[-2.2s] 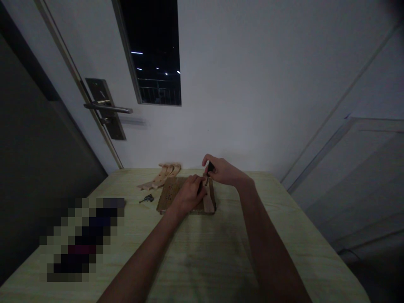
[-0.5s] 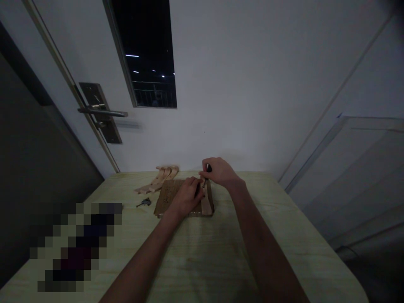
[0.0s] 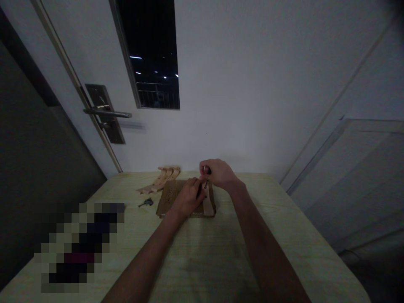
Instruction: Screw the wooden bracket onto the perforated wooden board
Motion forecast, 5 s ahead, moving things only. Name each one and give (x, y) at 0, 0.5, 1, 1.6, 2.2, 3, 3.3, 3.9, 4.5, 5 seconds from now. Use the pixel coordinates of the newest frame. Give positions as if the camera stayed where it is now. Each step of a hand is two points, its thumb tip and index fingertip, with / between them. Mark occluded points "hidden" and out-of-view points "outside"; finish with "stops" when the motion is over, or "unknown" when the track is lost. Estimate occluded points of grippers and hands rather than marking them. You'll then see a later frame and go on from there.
right hand: (203, 177)/(203, 176) (211, 179)/(206, 174) (205, 176)/(207, 174) (196, 173)/(207, 172) (200, 170)/(209, 169) (209, 169)/(200, 169) (204, 173)/(202, 169) (203, 172)/(203, 170) (207, 170)/(200, 166) (202, 172)/(215, 169)

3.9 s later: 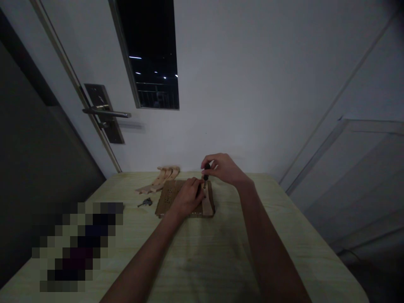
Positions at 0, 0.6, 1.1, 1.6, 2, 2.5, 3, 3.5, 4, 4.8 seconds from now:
black-handled screwdriver: (207, 171) (206, 171) (209, 171) (208, 172) (206, 172) (205, 166) (204, 173) (160, 201) (160, 203) (191, 184)
perforated wooden board: (185, 199) (185, 199) (185, 199) (185, 199) (185, 199) (185, 199) (185, 199) (185, 199) (187, 200) (193, 206)
light wooden bracket: (206, 200) (206, 200) (207, 200) (206, 200) (206, 200) (207, 196) (205, 197) (205, 197) (206, 198) (198, 213)
left hand: (203, 190)/(205, 186) (202, 189)/(205, 186) (203, 190)/(206, 186) (204, 191)/(205, 186) (204, 191)/(205, 185) (203, 189)/(203, 188) (177, 195)/(182, 188) (142, 212)/(145, 206) (138, 213)/(146, 209) (181, 194)/(183, 183)
right hand: (202, 173)/(202, 171) (207, 170)/(199, 166) (201, 172)/(214, 170) (204, 180)/(206, 175) (200, 177)/(210, 173) (198, 166)/(206, 166) (200, 175)/(198, 171) (164, 206)/(156, 200) (159, 208)/(159, 202) (181, 192)/(188, 194)

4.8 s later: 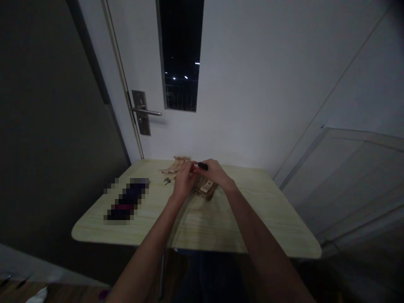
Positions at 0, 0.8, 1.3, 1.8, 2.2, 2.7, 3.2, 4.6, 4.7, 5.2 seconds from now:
black-handled screwdriver: (202, 166) (208, 161) (203, 174) (202, 172) (201, 171) (203, 171) (203, 172) (204, 159) (205, 155) (207, 156)
perforated wooden board: (202, 183) (206, 181) (207, 181) (205, 174) stops
light wooden bracket: (206, 186) (202, 186) (202, 185) (199, 178) stops
left hand: (195, 171)/(197, 164) (196, 181)/(200, 179) (199, 192)/(201, 178) (204, 185)/(202, 171) (201, 179)/(195, 168) (203, 178)/(195, 170) (203, 180)/(196, 170) (203, 177)/(197, 171) stops
right hand: (195, 170)/(199, 173) (202, 162)/(201, 166) (198, 179)/(197, 178) unknown

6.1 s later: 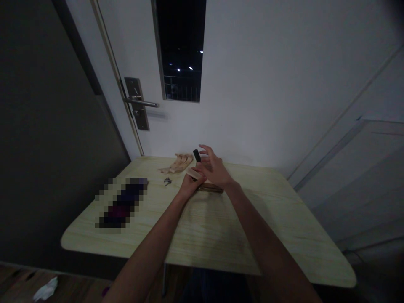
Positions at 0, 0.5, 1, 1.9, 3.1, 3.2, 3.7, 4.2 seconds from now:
black-handled screwdriver: (198, 157) (203, 157) (208, 158) stops
right hand: (198, 164)/(199, 147) (204, 164)/(200, 150) (208, 165)/(208, 149) stops

